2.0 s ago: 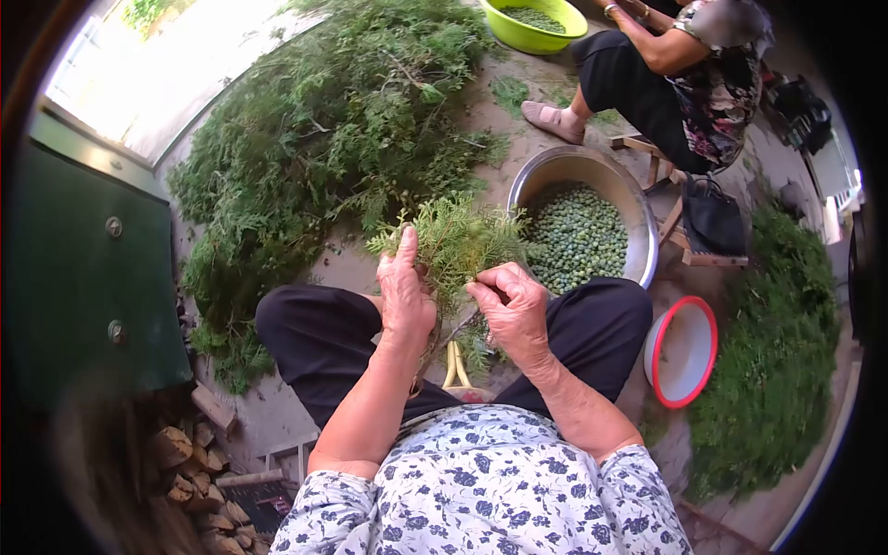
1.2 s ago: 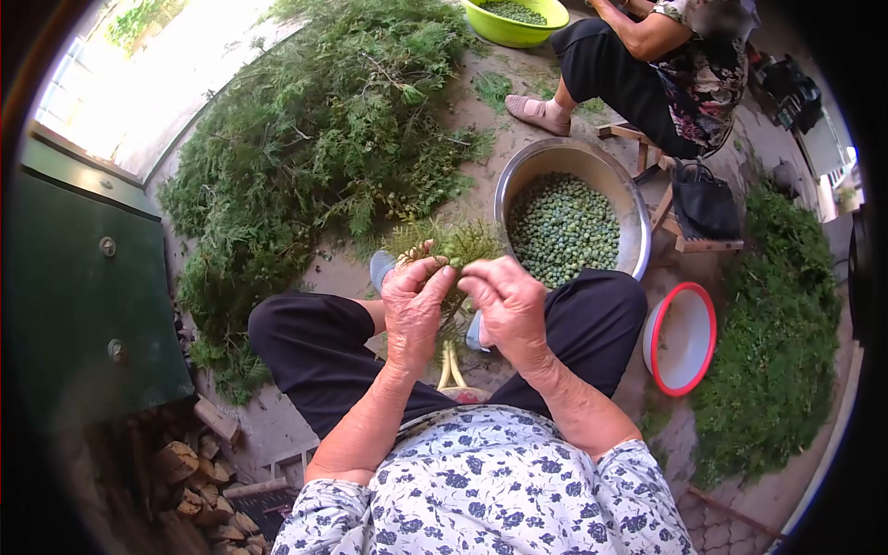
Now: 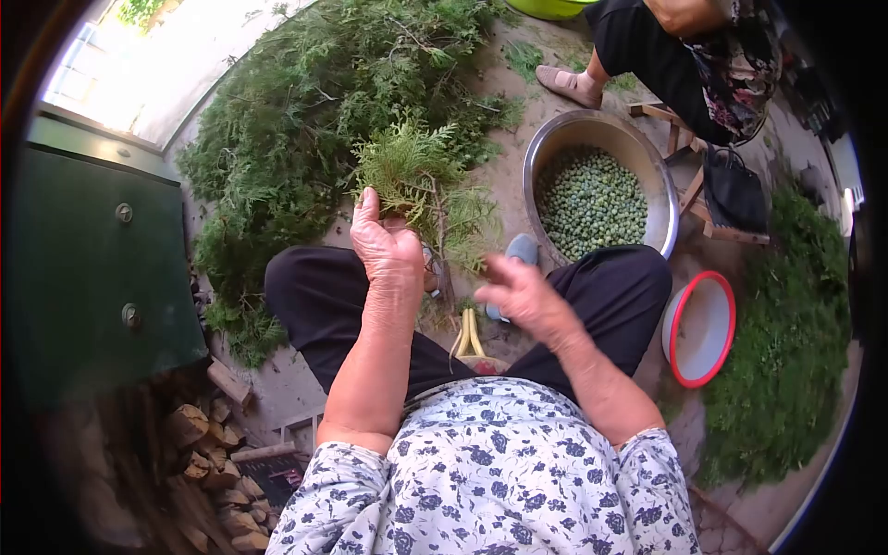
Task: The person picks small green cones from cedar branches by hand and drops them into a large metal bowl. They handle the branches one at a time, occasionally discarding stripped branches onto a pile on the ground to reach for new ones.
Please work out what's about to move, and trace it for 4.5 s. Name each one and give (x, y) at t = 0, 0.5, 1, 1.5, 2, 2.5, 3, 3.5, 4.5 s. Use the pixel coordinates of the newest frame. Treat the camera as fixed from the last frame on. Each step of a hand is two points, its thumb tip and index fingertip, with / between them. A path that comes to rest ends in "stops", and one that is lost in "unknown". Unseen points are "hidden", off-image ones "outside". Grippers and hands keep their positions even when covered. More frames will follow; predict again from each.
leafy cedar branch: (423, 194) (435, 139) (355, 67) hidden hidden hidden hidden hidden hidden
cedar branch with green cones: hidden hidden hidden hidden (399, 169) (399, 169) (413, 119) (372, 90) (401, 88)
left hand: (365, 188)/(368, 181) (321, 160)/(322, 158) (289, 105)/(293, 104) (257, 125)/(262, 125) (257, 130)/(263, 127) (277, 116)/(285, 110) (300, 102)/(306, 101) (361, 68)/(375, 69) (403, 65)/(398, 64)
right hand: (478, 289)/(475, 264) (505, 218)/(500, 220) (427, 41)/(423, 43) (460, 87)/(460, 88) (434, 175)/(432, 174) (406, 180)/(409, 160) (421, 113)/(420, 105) (382, 82)/(376, 70) (429, 54)/(432, 50)

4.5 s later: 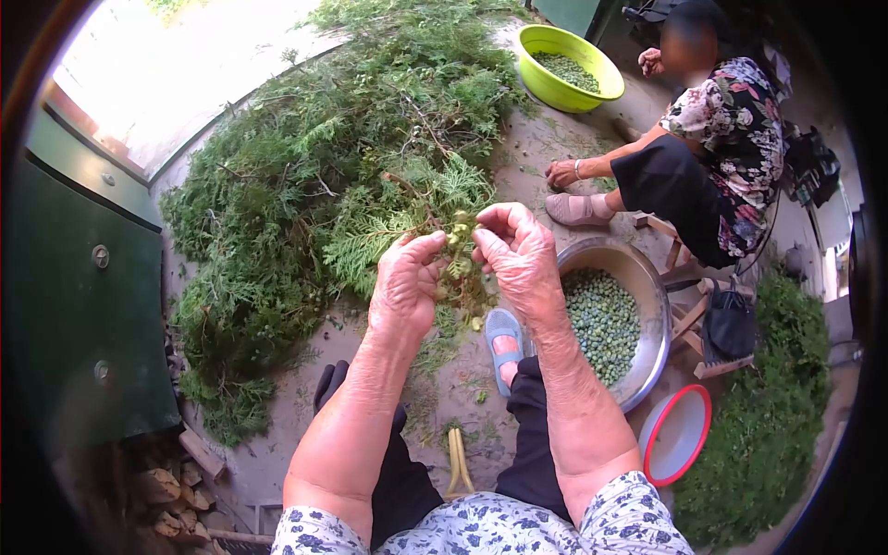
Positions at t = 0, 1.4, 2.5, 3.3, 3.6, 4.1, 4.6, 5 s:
handful of small green cones: hidden hidden hidden hidden hidden (477, 243) (516, 223) (494, 233)
left hand: (439, 232)/(430, 221) (475, 253)/(456, 219) (477, 258)/(429, 200) (478, 257)/(422, 196) (462, 256)/(441, 222) (440, 233)/(422, 217) (422, 229)/(404, 217) (455, 229)/(439, 214)
right hand: (477, 232)/(479, 223) (538, 198)/(535, 187) (493, 210)/(493, 214) (468, 239)/(475, 224) (501, 201)/(499, 202) (455, 251)/(464, 231) (524, 205)/(516, 200) (478, 233)/(478, 228)

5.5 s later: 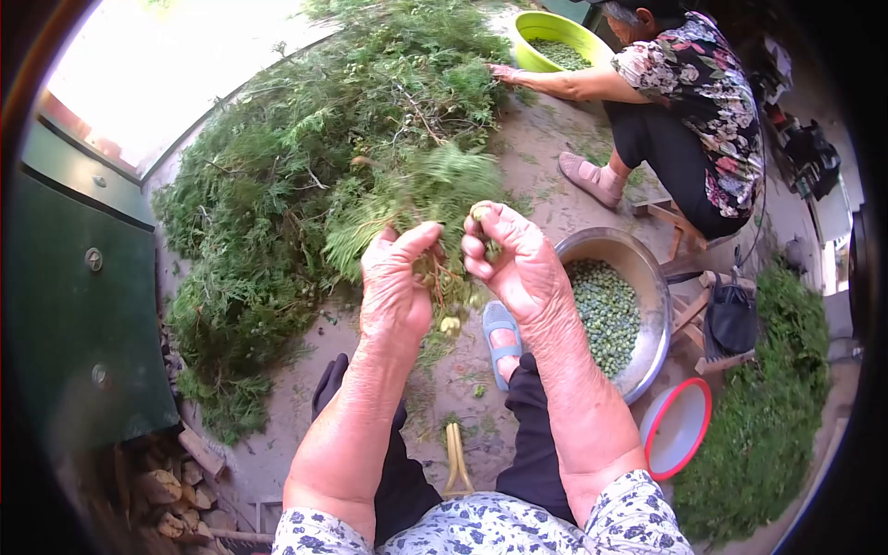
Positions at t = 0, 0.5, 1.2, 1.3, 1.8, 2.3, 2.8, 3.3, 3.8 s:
cedar branch with green cones: (413, 225) (388, 222) (404, 210) (406, 209) (399, 211) (389, 222) (399, 227) (405, 230) (421, 234)
handful of small green cones: (487, 233) (494, 229) (475, 246) (475, 245) (476, 255) (503, 226) (547, 221) hidden hidden
left hand: (432, 227)/(415, 217) (419, 224)/(407, 206) (458, 247)/(436, 203) (462, 243)/(433, 195) (457, 237)/(434, 206) (436, 234)/(416, 214) (405, 209)/(410, 215) (392, 203)/(406, 207) (396, 205)/(425, 205)
right hand: (488, 214)/(475, 211) (529, 193)/(480, 192) (488, 218)/(463, 215) (488, 215)/(464, 214) (479, 221)/(462, 226) (531, 197)/(498, 200) (565, 194)/(547, 194) (637, 224)/(645, 218) (497, 219)/(485, 215)

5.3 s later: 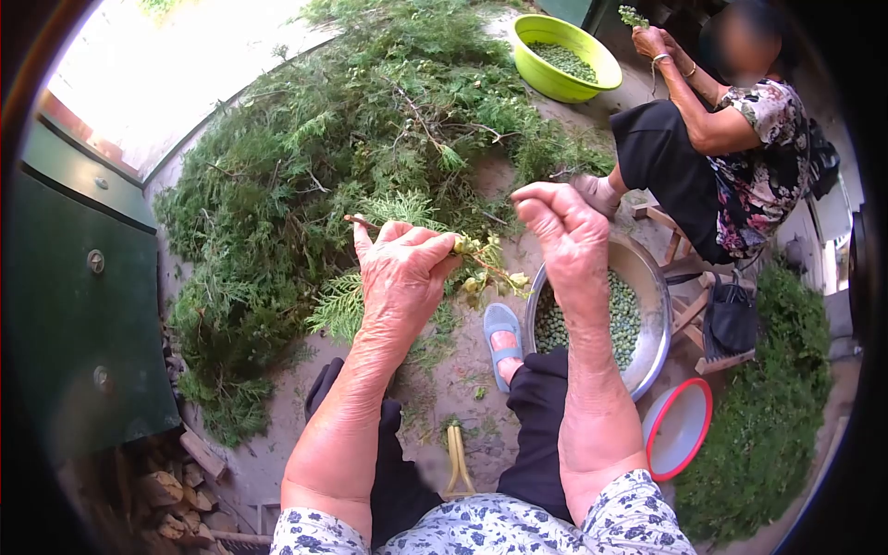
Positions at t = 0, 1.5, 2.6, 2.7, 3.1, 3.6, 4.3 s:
cedar branch with green cones: (416, 257) (437, 238) (426, 255) (427, 255) (432, 262) (419, 252) (419, 259)
left hand: (457, 261)/(455, 241) (440, 231)/(451, 234) (437, 241)/(439, 228) (439, 242)/(443, 230) (445, 240)/(447, 227) (421, 225)/(418, 215) (428, 232)/(428, 234)
right hand: (532, 198)/(528, 191) (469, 228)/(466, 215) (449, 243)/(453, 212) (448, 244)/(452, 218) (473, 219)/(466, 219) (457, 230)/(454, 220) (495, 202)/(483, 202)

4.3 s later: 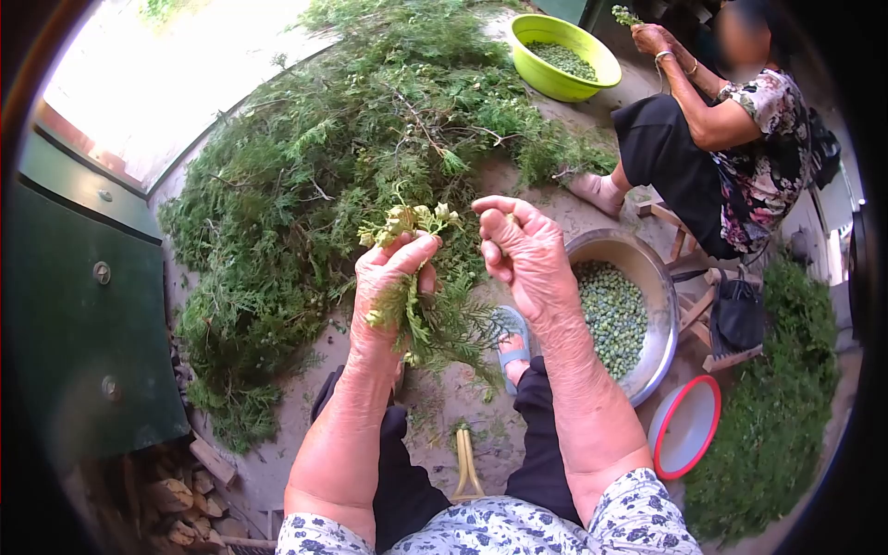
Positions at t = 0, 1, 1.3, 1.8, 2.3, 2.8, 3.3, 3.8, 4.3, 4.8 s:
left hand: (429, 240)/(429, 242) (438, 240)/(446, 242) (452, 250)/(451, 246) (404, 229)/(415, 233) (424, 240)/(438, 243) (442, 261)/(444, 272) (448, 260)/(450, 253) (435, 267)/(439, 264) (434, 264)/(432, 260) (412, 250)/(415, 249)
right hand: (495, 208)/(483, 208) (486, 216)/(472, 225) (502, 208)/(501, 208) (650, 285)/(657, 277) (540, 219)/(529, 208) (463, 238)/(459, 223) (485, 223)/(479, 215) (472, 232)/(446, 245) (478, 226)/(470, 221) (461, 249)/(446, 248)

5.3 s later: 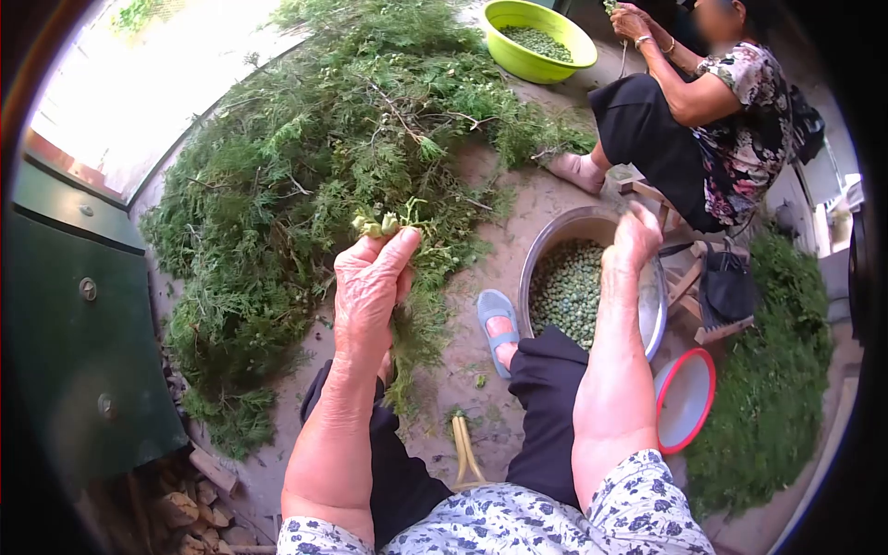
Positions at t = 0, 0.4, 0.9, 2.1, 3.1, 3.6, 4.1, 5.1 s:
cedar branch with green cones: (405, 264) (392, 258) (385, 267) (393, 271) (391, 244) (406, 248) (398, 252) (406, 225)
left hand: (413, 232)/(414, 243) (428, 237)/(432, 246) (444, 257)/(428, 279) (450, 270)/(440, 266) (333, 214)/(347, 216) (440, 248)/(438, 234) (406, 224)/(405, 221) (337, 210)/(348, 206)
right hand: (627, 211)/(634, 199) (561, 178)/(560, 161) (439, 256)/(415, 234) (447, 236)/(450, 227) (436, 249)/(438, 225) (445, 236)/(441, 209) (501, 227)/(490, 209) (453, 217)/(444, 219)

